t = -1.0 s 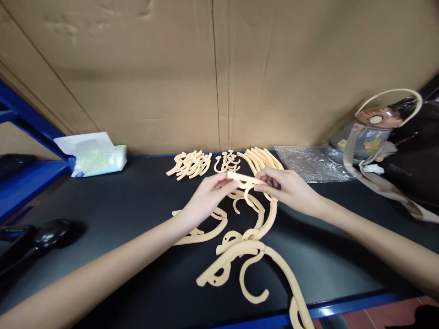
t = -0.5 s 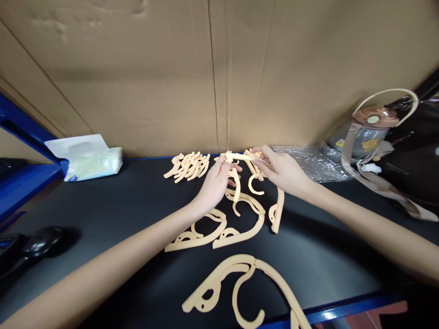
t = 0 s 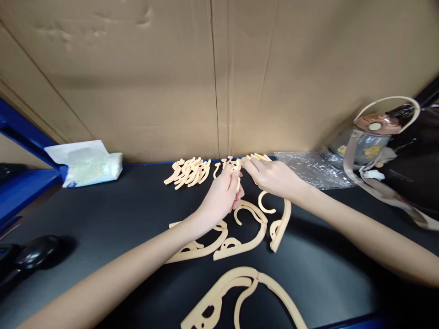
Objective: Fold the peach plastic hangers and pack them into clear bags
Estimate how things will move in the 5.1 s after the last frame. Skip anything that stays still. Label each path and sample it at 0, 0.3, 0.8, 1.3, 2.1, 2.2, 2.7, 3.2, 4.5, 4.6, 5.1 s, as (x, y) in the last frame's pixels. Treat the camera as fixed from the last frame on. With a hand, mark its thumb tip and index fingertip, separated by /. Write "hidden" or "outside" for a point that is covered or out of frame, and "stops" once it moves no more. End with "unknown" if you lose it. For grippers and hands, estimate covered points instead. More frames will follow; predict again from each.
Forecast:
peach plastic folding hanger: (280, 201) (300, 188) (325, 175) (230, 167) (232, 177) (235, 174) (231, 185) (229, 184) (227, 178) (228, 178) (233, 177)
left hand: (238, 170)/(241, 177) (236, 174)/(235, 179) (191, 157)/(184, 159) (239, 163)/(240, 170) (237, 178)/(233, 176) (245, 182)/(244, 180) (253, 187)/(249, 188) (243, 195)/(233, 194) (226, 161)/(230, 168) (227, 160)/(231, 168) (233, 159)/(237, 171)
right hand: (256, 168)/(245, 165) (268, 156)/(263, 157) (274, 133)/(271, 142) (264, 145)/(266, 149) (248, 174)/(245, 174) (248, 172)/(246, 168) (251, 179)/(246, 176) (248, 183)/(241, 179) (249, 163)/(253, 167) (249, 166)/(253, 170) (248, 164)/(252, 166)

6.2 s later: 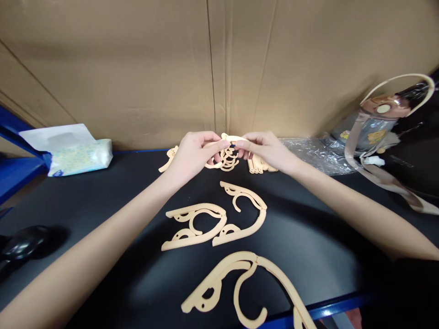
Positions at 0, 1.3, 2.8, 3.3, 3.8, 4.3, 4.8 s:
peach plastic folding hanger: (235, 141) (292, 168) (234, 148) (234, 158) (233, 155) (263, 132) hidden
left hand: (232, 146)/(226, 153) (219, 143)/(219, 151) (227, 151)/(229, 155) (235, 149)/(233, 163) (231, 147)/(223, 160) (216, 136)/(209, 151) (205, 147)/(200, 138)
right hand: (233, 144)/(239, 156) (260, 130)/(257, 143) (249, 142)/(245, 140) (248, 153)/(241, 146) (246, 150)/(240, 151) (259, 124)/(254, 135) (248, 141)/(253, 145)

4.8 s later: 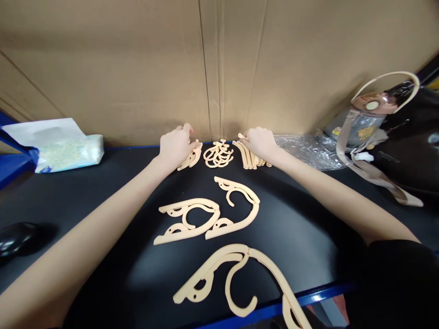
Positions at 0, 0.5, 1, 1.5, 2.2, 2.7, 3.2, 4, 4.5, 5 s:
peach plastic folding hanger: (252, 206) (252, 206) (247, 180) (259, 170) (300, 162) (247, 138) (225, 138) (216, 144) (206, 142) (223, 140)
left hand: (199, 143)/(194, 135) (215, 173)/(203, 182) (231, 152)/(232, 160) (230, 143)/(233, 156) (171, 134)/(164, 139) (185, 115)/(193, 133) (227, 153)/(221, 152) (230, 161)/(207, 161) (223, 142)/(211, 150) (213, 128)/(220, 140)
right hand: (242, 138)/(247, 142) (229, 180)/(240, 181) (239, 154)/(240, 156) (246, 145)/(235, 141) (254, 122)/(256, 137) (275, 108)/(263, 109) (247, 137)/(246, 132) (247, 133)/(250, 144) (239, 141)/(240, 138) (215, 147)/(216, 146)

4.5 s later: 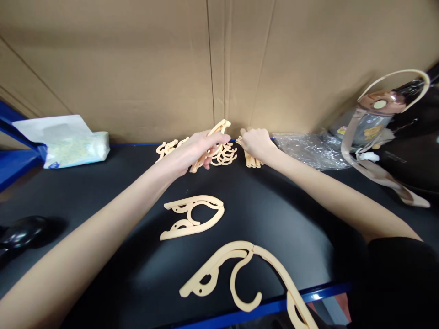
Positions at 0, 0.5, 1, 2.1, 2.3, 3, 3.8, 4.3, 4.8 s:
peach plastic folding hanger: (213, 139) (228, 138) (234, 136) (229, 142) (227, 144) (221, 122) (230, 148) (249, 129) (259, 132)
left hand: (229, 139)/(216, 148) (219, 125)/(225, 138) (221, 138)/(225, 148) (214, 140)/(208, 139) (215, 141)/(209, 139) (219, 118)/(222, 131) (234, 133)/(233, 138) (238, 130)/(235, 137) (193, 134)/(188, 136)
right hand: (242, 139)/(243, 137) (221, 145)/(220, 144) (246, 135)/(236, 137) (259, 109)/(256, 111) (257, 111)/(254, 114) (258, 118)/(263, 113) (240, 134)/(239, 135) (253, 133)/(249, 139) (256, 129)/(258, 137)

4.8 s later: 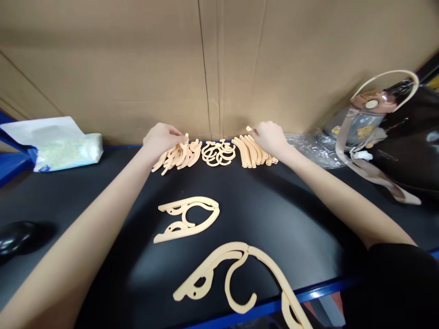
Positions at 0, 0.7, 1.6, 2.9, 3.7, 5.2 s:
peach plastic folding hanger: (190, 218) (189, 217) (202, 218) stops
peach plastic folding hanger: (245, 252) (245, 252) (250, 253) (263, 198) (311, 165) (226, 164)
left hand: (188, 135)/(183, 137) (174, 216)/(170, 205) (215, 194)/(210, 192) (235, 162)/(234, 179) unknown
right hand: (251, 130)/(254, 137) (196, 208)/(204, 191) (240, 251)/(246, 249) (245, 167)/(242, 170) (256, 133)/(255, 143) (246, 162)/(239, 159)

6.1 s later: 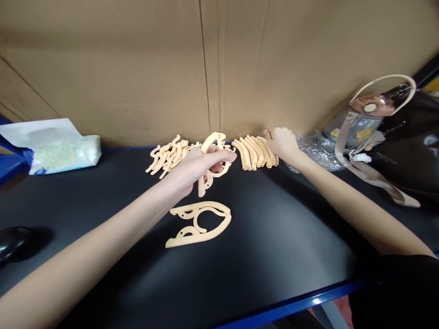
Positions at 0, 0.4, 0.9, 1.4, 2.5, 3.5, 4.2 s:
peach plastic folding hanger: (211, 157) (216, 158) (214, 188) (246, 150) (296, 177) (235, 150) (234, 151)
left hand: (235, 156)/(217, 165) (238, 153)/(228, 160) (247, 157)/(229, 167) (232, 146)/(231, 165) (226, 145)/(217, 139) (235, 159)/(239, 165) (236, 156)/(238, 166)
right hand: (267, 132)/(267, 139) (230, 144)/(222, 146) (222, 165)/(212, 161) (236, 143)/(234, 149) (252, 127)/(251, 137) (243, 141)/(243, 140) (250, 148)/(241, 146)

